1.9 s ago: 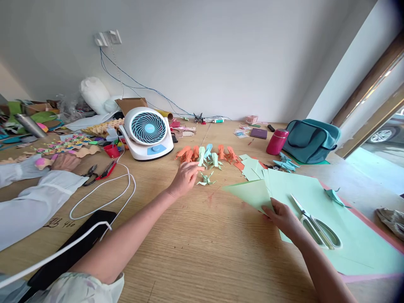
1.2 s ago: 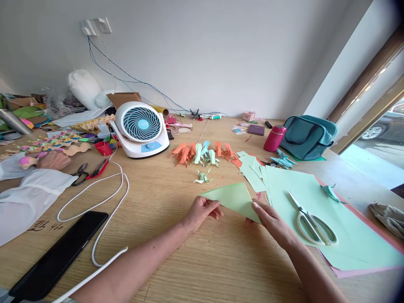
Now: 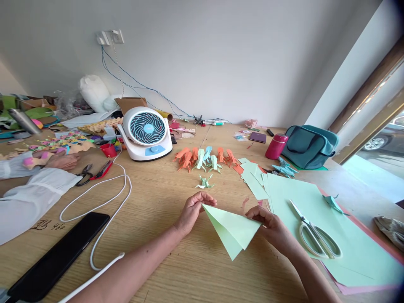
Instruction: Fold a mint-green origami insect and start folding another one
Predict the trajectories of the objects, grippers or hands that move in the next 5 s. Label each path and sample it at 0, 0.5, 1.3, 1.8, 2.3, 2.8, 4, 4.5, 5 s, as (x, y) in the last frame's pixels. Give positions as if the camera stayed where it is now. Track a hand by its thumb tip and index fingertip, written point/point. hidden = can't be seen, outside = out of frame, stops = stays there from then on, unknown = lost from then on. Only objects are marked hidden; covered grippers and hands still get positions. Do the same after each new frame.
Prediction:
mint-green folded paper triangle: (232, 229) (237, 239) (236, 244) (235, 246) (234, 245) (218, 232) (231, 256) stops
left hand: (207, 204)/(212, 201) (237, 262)/(241, 228) (227, 258)/(234, 244) (227, 259)/(224, 251) (235, 269)/(228, 262) (229, 263)/(231, 262) (234, 237)/(228, 243) (231, 236)/(230, 241) (230, 235)/(229, 240)
right hand: (253, 227)/(249, 221) (257, 229)/(249, 223) (256, 245)/(246, 241) (253, 249)/(246, 253) (252, 256)/(248, 260) (251, 254)/(247, 258) (258, 245)/(261, 256) stops

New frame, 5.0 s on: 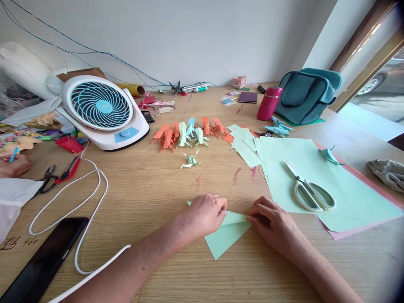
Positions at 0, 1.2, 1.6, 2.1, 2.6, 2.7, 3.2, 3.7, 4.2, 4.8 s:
mint-green folded paper triangle: (222, 231) (224, 231) (225, 231) (225, 230) (226, 237) (227, 240) (233, 248) (235, 230) (200, 207) (192, 195)
left hand: (222, 211)/(222, 216) (229, 212)/(222, 214) (227, 213)/(223, 214) (226, 212)/(223, 211) (235, 221)/(227, 216) (234, 223)/(228, 218) (235, 229)/(233, 232) (231, 221)/(237, 226) (235, 218)/(239, 221) (219, 205)/(228, 207)
right hand: (251, 215)/(255, 223) (252, 215)/(255, 221) (261, 218)/(264, 223) (260, 218)/(263, 223) (260, 217)/(263, 223) (260, 217)/(262, 223) (261, 219)/(261, 221) (255, 221)/(249, 208) (245, 217)/(244, 214) (231, 203)/(233, 200)

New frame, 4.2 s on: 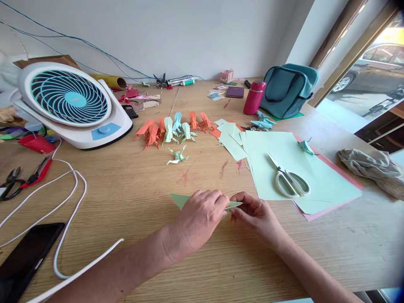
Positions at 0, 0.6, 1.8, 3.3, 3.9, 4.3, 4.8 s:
mint-green folded paper triangle: (186, 202) (177, 191) (179, 191) (178, 190) (178, 189) (178, 190) (174, 189)
left hand: (220, 211)/(224, 213) (205, 199)/(214, 200) (218, 194)/(224, 195) (217, 192)/(225, 193) (219, 190)/(223, 195) stops
right hand: (229, 208)/(228, 205) (216, 197)/(218, 193) (220, 198)/(219, 196) (220, 201)/(212, 196) (222, 194)/(219, 192) stops

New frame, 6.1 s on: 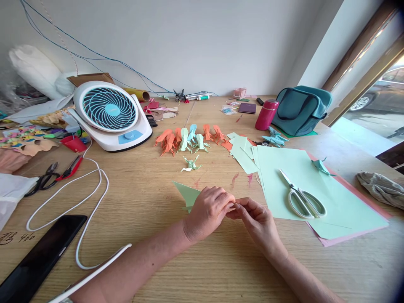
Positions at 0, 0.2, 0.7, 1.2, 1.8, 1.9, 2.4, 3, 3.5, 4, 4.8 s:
mint-green folded paper triangle: (189, 195) (190, 196) (216, 216) (216, 220) (216, 220) (217, 221) (218, 221) (217, 220) (217, 221) (223, 208) (222, 210)
left hand: (230, 201)/(232, 206) (231, 203)/(233, 204) (230, 200)/(224, 205) (226, 201)/(223, 207) (229, 200)/(226, 206) (230, 201)/(227, 207) (230, 202)/(228, 207) (229, 200)/(228, 206) (230, 205)/(228, 205) (225, 197)/(219, 200) (224, 196)/(216, 200)
right hand: (235, 205)/(232, 207) (237, 203)/(234, 206) (242, 198)/(240, 202) (242, 198)/(240, 204) (239, 201)/(238, 202) (237, 203)/(237, 203) (236, 204)/(238, 209) (241, 201)/(235, 208) (240, 201)/(240, 207) (249, 195)/(248, 202) (249, 195)/(247, 203)

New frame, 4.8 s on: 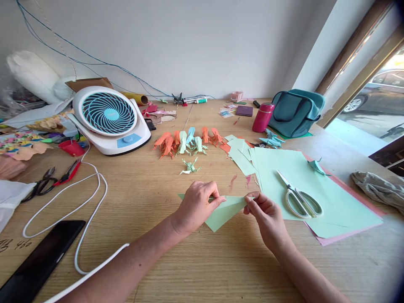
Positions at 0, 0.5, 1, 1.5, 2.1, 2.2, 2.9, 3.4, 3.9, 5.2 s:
mint-green folded paper triangle: (221, 211) (217, 214) (216, 219) (218, 230) (222, 213) (222, 213) (222, 212) (220, 213) (226, 234) (233, 234)
left hand: (223, 198)/(215, 201) (221, 199)/(221, 203) (221, 201)/(219, 208) (227, 214)/(225, 215) (216, 199)/(209, 200) (215, 198)/(208, 200) (212, 195)/(208, 200) (213, 196)/(212, 201) (222, 212)/(220, 219) (226, 208)/(228, 207)
right hand: (247, 197)/(246, 204) (242, 198)/(242, 206) (238, 205)/(241, 213) (233, 212)/(235, 220) (240, 205)/(243, 215) (240, 205)/(243, 215) (242, 205)/(244, 215) (240, 208)/(243, 216) (232, 219)/(233, 226) (232, 212)/(238, 223)

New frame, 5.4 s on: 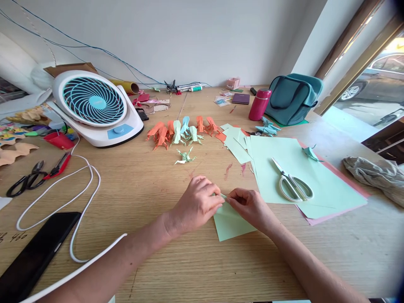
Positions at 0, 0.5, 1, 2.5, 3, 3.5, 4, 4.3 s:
left hand: (220, 202)/(223, 203) (220, 214)/(223, 209) (220, 215)/(222, 209) (216, 214)/(224, 207) (219, 217)/(227, 207) (223, 231)/(230, 209) (231, 252)/(231, 211) (234, 254)/(230, 211)
right hand: (229, 199)/(232, 208) (229, 202)/(230, 208) (229, 203)/(230, 203) (241, 215)/(230, 213) (240, 233)/(233, 212) (238, 234)/(233, 212) (233, 241)/(233, 215) (231, 247)/(234, 216)

